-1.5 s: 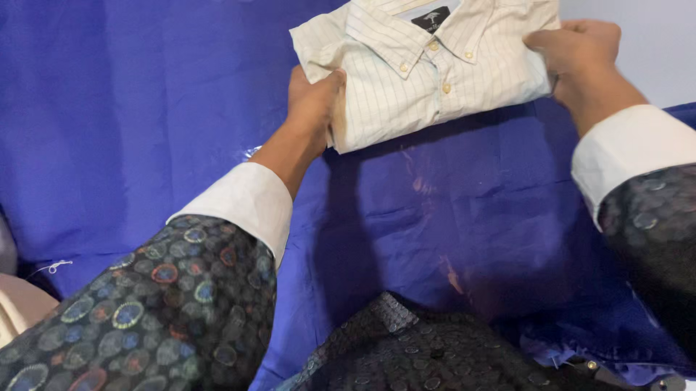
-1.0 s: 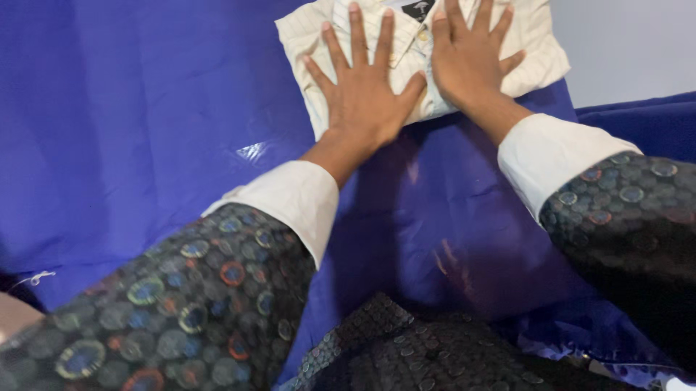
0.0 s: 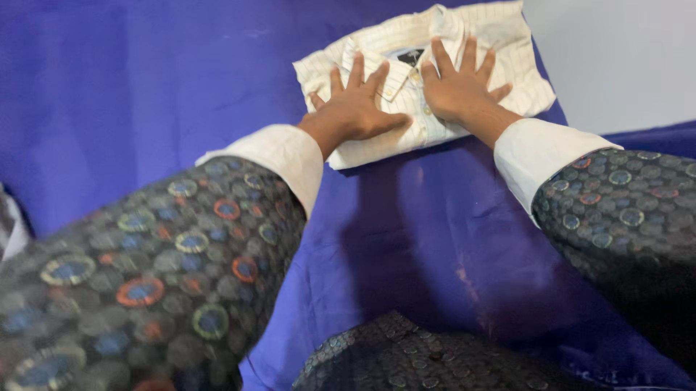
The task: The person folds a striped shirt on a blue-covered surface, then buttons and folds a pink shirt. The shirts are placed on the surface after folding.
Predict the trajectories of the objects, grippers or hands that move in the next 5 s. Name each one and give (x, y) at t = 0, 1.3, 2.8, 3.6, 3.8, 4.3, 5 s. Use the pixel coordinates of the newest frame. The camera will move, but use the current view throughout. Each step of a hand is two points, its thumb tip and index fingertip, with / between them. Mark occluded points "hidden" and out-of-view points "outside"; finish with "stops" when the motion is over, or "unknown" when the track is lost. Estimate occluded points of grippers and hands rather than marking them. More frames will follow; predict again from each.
pink button-up shirt: hidden outside outside outside outside outside (361, 286)
left hand: (407, 125)/(383, 64) (274, 384)/(229, 342) outside unknown
right hand: (425, 67)/(437, 38) (327, 284)/(326, 239) outside outside (40, 228)/outside (410, 236)/(365, 138) (530, 100)/(537, 103)

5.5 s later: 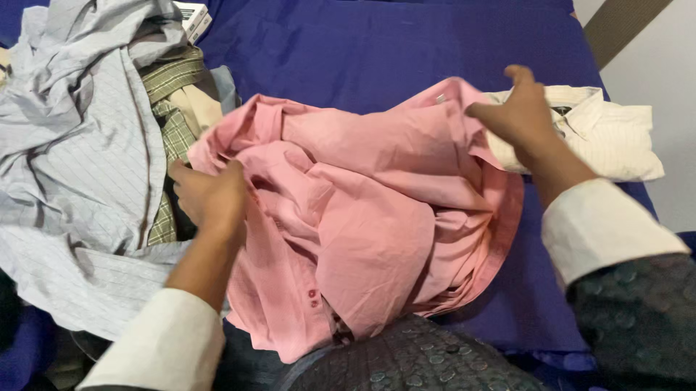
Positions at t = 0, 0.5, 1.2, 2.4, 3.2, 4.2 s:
pink button-up shirt: (359, 217) (352, 202) (354, 207) (360, 223) (366, 227) (357, 232)
left hand: (234, 162)/(178, 161) (291, 217)/(266, 217) (274, 228)/(267, 225) (353, 222)/(334, 215) (326, 183)/(317, 198) (366, 223)/(372, 217)
right hand: (472, 109)/(513, 66) (389, 262)/(383, 251) (454, 207)/(471, 199) (402, 208)/(405, 219) (488, 157)/(478, 166) (401, 225)/(419, 224)

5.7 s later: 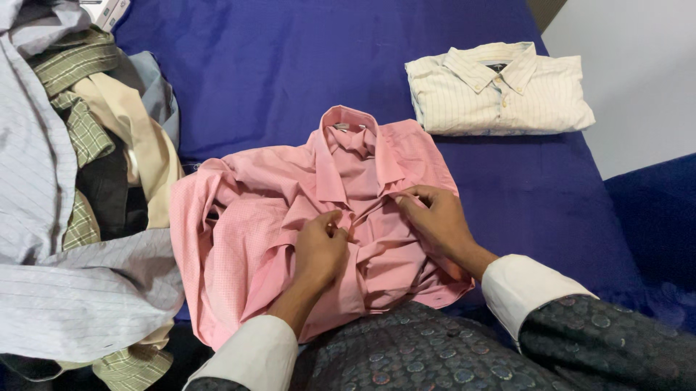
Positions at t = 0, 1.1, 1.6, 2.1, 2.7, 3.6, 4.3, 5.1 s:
left hand: (342, 230)/(336, 213) (367, 189)/(367, 185) (364, 188)/(363, 181) (366, 190)/(362, 185) (365, 188)/(368, 185) (366, 188)/(363, 188) (363, 186)/(362, 187) (364, 184)/(349, 176)
right hand: (400, 202)/(398, 206) (381, 182)/(381, 196) (382, 187)/(379, 194) (378, 189)/(376, 192) (377, 189)/(369, 193) (375, 198)/(371, 196) (372, 187)/(369, 195) (380, 181)/(374, 183)

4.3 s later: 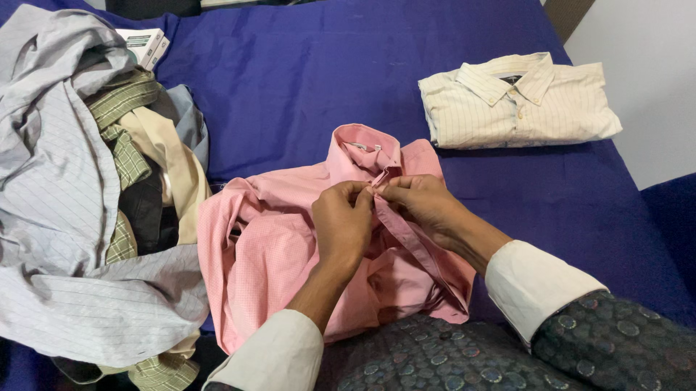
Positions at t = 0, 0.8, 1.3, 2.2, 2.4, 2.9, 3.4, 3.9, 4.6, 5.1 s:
pink button-up shirt: (334, 242) (336, 244) (338, 246) (350, 248) (350, 247) (343, 247) stops
left hand: (369, 187)/(369, 189) (371, 186)/(356, 179) (375, 187)/(363, 179) (366, 245)/(361, 239) (371, 240)/(369, 236) (382, 253)/(384, 261) (391, 263)/(387, 263) (387, 248)/(389, 241) (410, 246)/(407, 265) (400, 244)/(401, 260)
right hand: (380, 189)/(378, 196) (388, 182)/(382, 185) (394, 183)/(385, 191) (399, 262)/(404, 258) (396, 261)/(408, 260) (423, 256)/(416, 241) (438, 251)/(428, 247) (417, 248)/(424, 245) (428, 262)/(409, 248) (426, 247)/(417, 247)

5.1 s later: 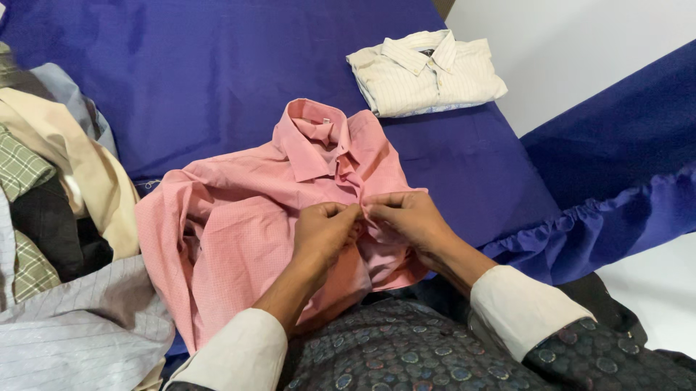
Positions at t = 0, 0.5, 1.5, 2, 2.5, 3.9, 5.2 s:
left hand: (357, 209)/(359, 224) (367, 210)/(359, 231) (352, 204)/(352, 217) (349, 210)/(347, 206) (356, 205)/(357, 204) (353, 204)/(346, 201) (343, 223)/(332, 220)

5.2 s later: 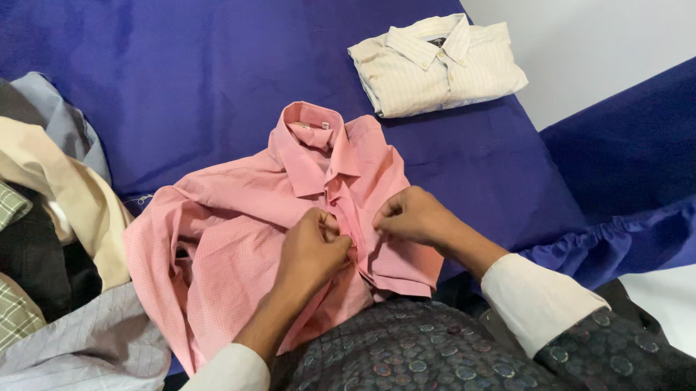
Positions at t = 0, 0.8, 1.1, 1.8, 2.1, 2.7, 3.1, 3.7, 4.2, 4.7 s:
pink button-up shirt: (294, 234) (301, 205) (293, 200) (286, 217) (289, 223) (283, 223) (292, 224) (286, 217) (291, 219) (293, 216)
left hand: (346, 233)/(335, 229) (242, 94)/(239, 95) (254, 94)/(252, 82) (341, 269)/(332, 263) (346, 245)/(341, 250) (349, 223)/(352, 223) (365, 235)/(364, 236) (333, 238)/(324, 237) (335, 220)/(332, 221) (343, 214)/(346, 214)
right hand: (380, 218)/(376, 226) (352, 118)/(343, 115) (336, 111)/(331, 105) (364, 247)/(374, 234) (378, 229)/(378, 229) (387, 221)/(386, 230) (352, 215)/(360, 203) (357, 226)/(362, 224) (352, 220)/(354, 222) (353, 210)/(353, 211)

